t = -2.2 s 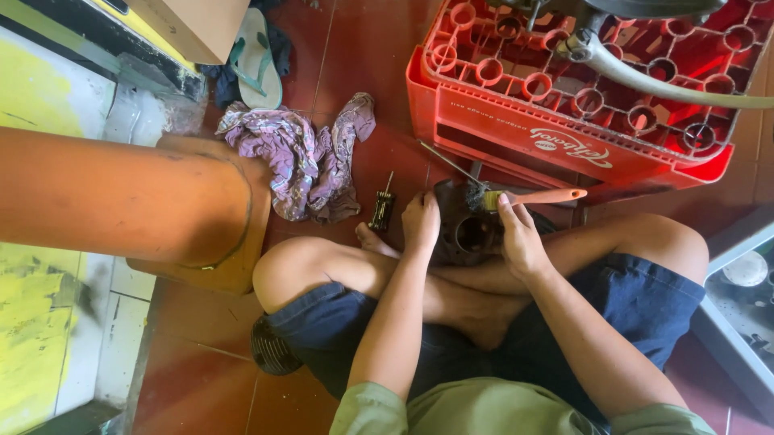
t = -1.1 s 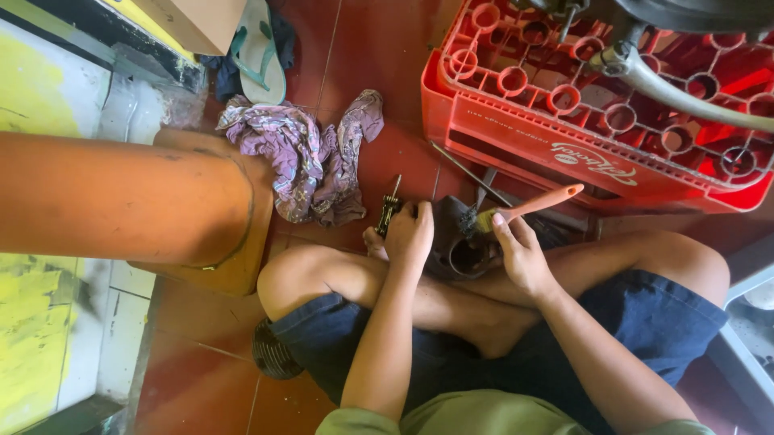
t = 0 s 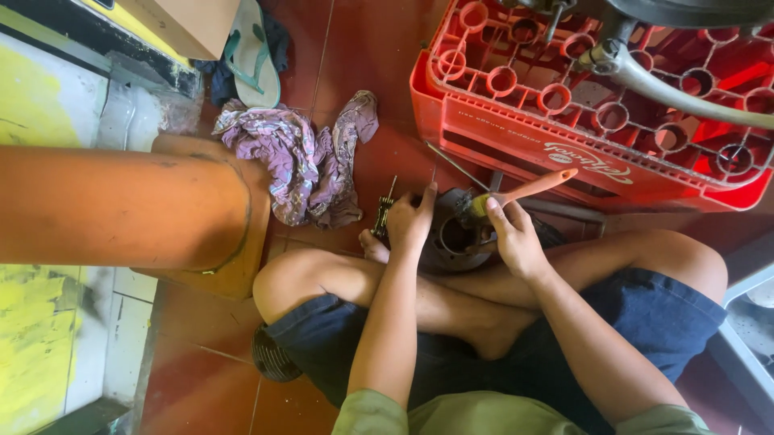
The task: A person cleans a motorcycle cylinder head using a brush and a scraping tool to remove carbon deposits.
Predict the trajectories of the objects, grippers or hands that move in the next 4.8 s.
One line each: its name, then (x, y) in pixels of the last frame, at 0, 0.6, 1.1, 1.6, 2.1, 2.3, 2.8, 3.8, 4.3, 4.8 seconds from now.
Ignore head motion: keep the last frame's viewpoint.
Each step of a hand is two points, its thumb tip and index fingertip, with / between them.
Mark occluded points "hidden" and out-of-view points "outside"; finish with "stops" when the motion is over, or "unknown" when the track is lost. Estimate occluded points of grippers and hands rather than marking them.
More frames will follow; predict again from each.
orange-handled brush: (515, 195) (529, 195) (505, 205) (493, 202) (486, 182) (489, 207) (485, 220) (482, 254) (503, 227) (482, 244)
dark metal motorcycle cylinder: (457, 232) (451, 224) (443, 210) (453, 203) (449, 202) (440, 198) (440, 194) (446, 207) (442, 206) (451, 207)
left hand: (434, 185)/(422, 199) (434, 184)/(419, 184) (436, 173)/(415, 169) (438, 178)/(429, 173) (446, 179)/(430, 170) (458, 183)/(429, 179) (445, 175)/(416, 166) (458, 180)/(438, 184) (440, 176)/(425, 176) (451, 181)/(420, 162)
right hand: (495, 195)/(488, 205) (492, 209)/(505, 204) (477, 223)/(495, 220) (465, 216)/(482, 215) (459, 198)/(472, 194) (469, 221)/(475, 212) (463, 232)/(467, 223) (471, 245)/(467, 241) (485, 210)/(482, 204) (476, 235)/(472, 218)

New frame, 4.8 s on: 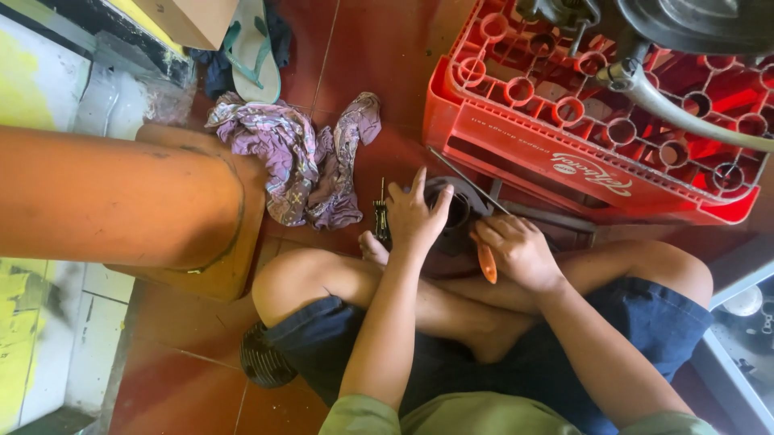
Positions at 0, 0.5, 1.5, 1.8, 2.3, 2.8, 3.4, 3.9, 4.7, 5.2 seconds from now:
orange-handled brush: (484, 251) (480, 271) (522, 212) (531, 217) (530, 217) (535, 208) (523, 227) (535, 217) (527, 218) (538, 207)
left hand: (454, 189)/(423, 170) (461, 202)/(432, 190) (451, 203)/(445, 212) (444, 212)/(433, 210) (454, 212)/(440, 212) (446, 202)/(444, 200) (435, 208)/(433, 210) (440, 205)/(434, 213) (450, 202)/(436, 197) (455, 203)/(440, 192)
right hand: (477, 242)/(474, 225) (465, 261)/(461, 246) (481, 212)/(494, 209) (487, 215)/(497, 208) (489, 213)/(494, 209) (491, 208)/(497, 201) (482, 230)/(484, 223) (496, 215)/(495, 209) (488, 219)/(487, 213) (500, 204)/(500, 198)

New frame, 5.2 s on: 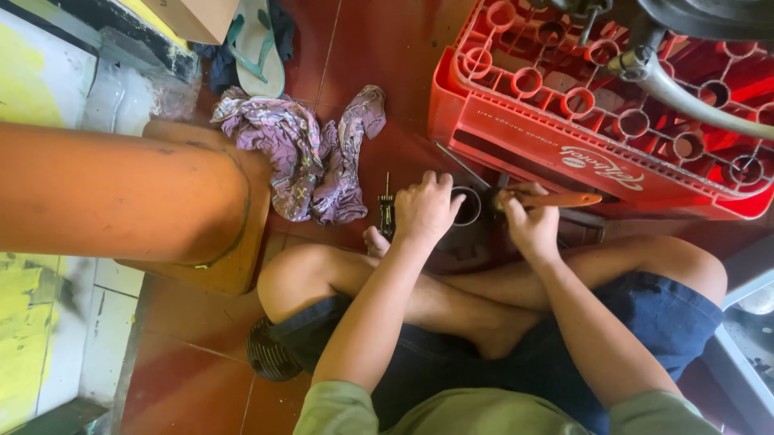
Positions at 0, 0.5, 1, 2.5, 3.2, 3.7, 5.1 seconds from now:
orange-handled brush: (542, 201) (526, 214) (516, 233) (528, 213) (525, 207) (522, 205) (542, 207)
left hand: (458, 197)/(442, 186) (436, 202)/(423, 207) (446, 203)/(433, 208) (476, 206)/(462, 197) (466, 211)/(450, 195) (464, 198)/(450, 191) (481, 205)/(447, 183)
right hand: (503, 198)/(504, 192) (483, 209)/(486, 204) (473, 235)/(477, 229) (488, 208)/(492, 201) (485, 208)/(488, 201) (481, 207)/(485, 202) (497, 204)/(502, 199)

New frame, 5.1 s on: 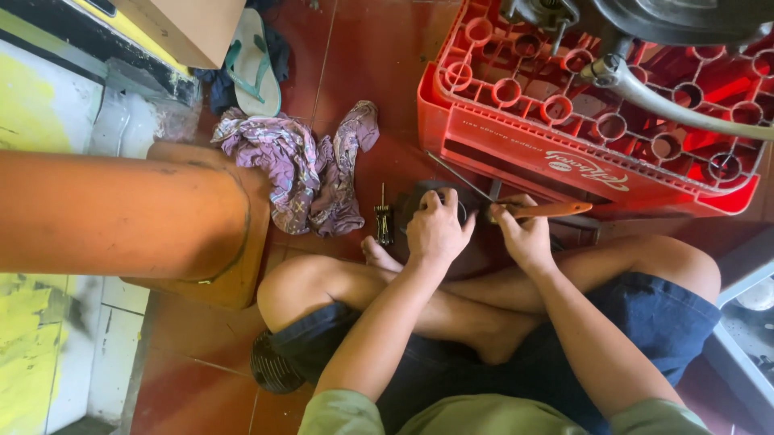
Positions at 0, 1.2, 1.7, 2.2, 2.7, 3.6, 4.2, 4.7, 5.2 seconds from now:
orange-handled brush: (536, 211) (509, 219) (504, 225) (507, 221) (496, 235) (478, 264) (490, 248) (498, 239) (482, 258)
left hand: (476, 212)/(441, 191) (455, 237)/(447, 192) (435, 241)/(451, 201) (435, 235)/(444, 192) (458, 196)/(421, 186) (473, 209)/(426, 179) (463, 227)/(441, 171) (463, 218)/(449, 182) (464, 207)/(428, 182)
right hand: (492, 210)/(497, 205) (471, 224)/(475, 222) (466, 239)/(473, 226) (473, 223)/(486, 214) (475, 230)/(478, 226) (458, 254)/(459, 246) (466, 244)/(467, 238) (482, 227)/(483, 218) (471, 246)/(470, 233)

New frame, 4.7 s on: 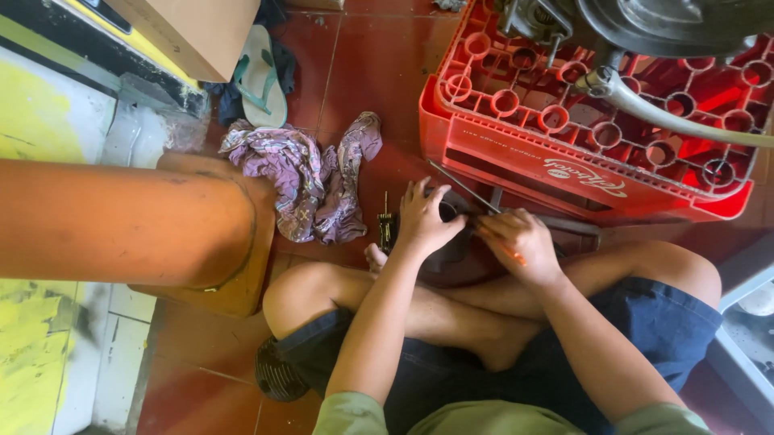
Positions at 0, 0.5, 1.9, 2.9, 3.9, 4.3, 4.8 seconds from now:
orange-handled brush: (497, 242) (481, 261) (496, 260) (490, 256) (498, 232) (498, 240) (493, 245)
left hand: (463, 221)/(449, 187) (463, 211)/(429, 186) (459, 209)/(436, 187) (462, 220)/(457, 189) (455, 213)/(441, 189) (458, 213)/(447, 181) (455, 218)/(463, 193)
right hand: (481, 230)/(482, 221) (470, 249)/(469, 236) (477, 256)/(471, 244) (470, 244)/(470, 236) (475, 229)/(476, 215) (481, 233)/(476, 226) (467, 248)/(466, 236)

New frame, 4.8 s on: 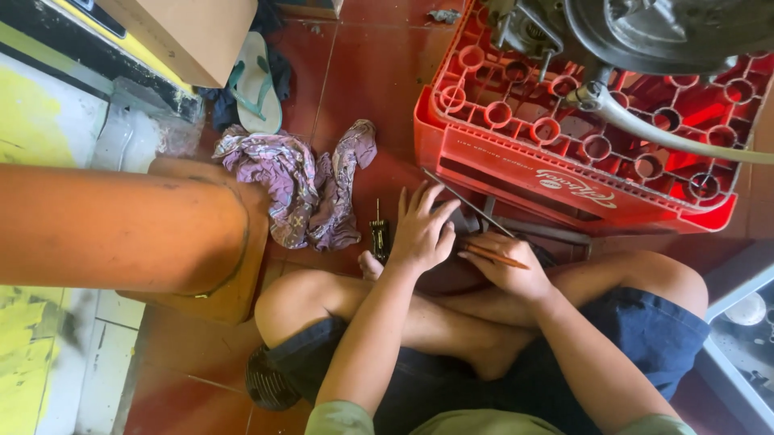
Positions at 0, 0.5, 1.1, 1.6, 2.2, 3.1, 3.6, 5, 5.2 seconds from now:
orange-handled brush: (489, 254) (491, 250) (504, 245) (485, 265) (506, 223) (508, 231) (510, 240) (504, 266) (504, 266)
long black-handled screwdriver: (492, 222) (492, 222) (492, 222) (492, 222) (492, 222) (492, 222) (492, 222) (544, 230) (536, 226)
left hand: (451, 226)/(460, 201) (449, 225)/(457, 202) (448, 220)/(442, 196) (433, 195)/(424, 195) (408, 194)/(403, 204) (431, 193)/(424, 201) (384, 186)/(379, 184) (441, 209)/(460, 182) (472, 222)/(475, 202)
right hand: (463, 256)/(462, 244) (473, 245)/(471, 234) (484, 236)/(485, 226) (466, 260)/(462, 239) (485, 224)/(479, 216) (481, 236)/(482, 229) (483, 248)/(488, 236) (546, 225)/(537, 217) (545, 217)/(532, 195)

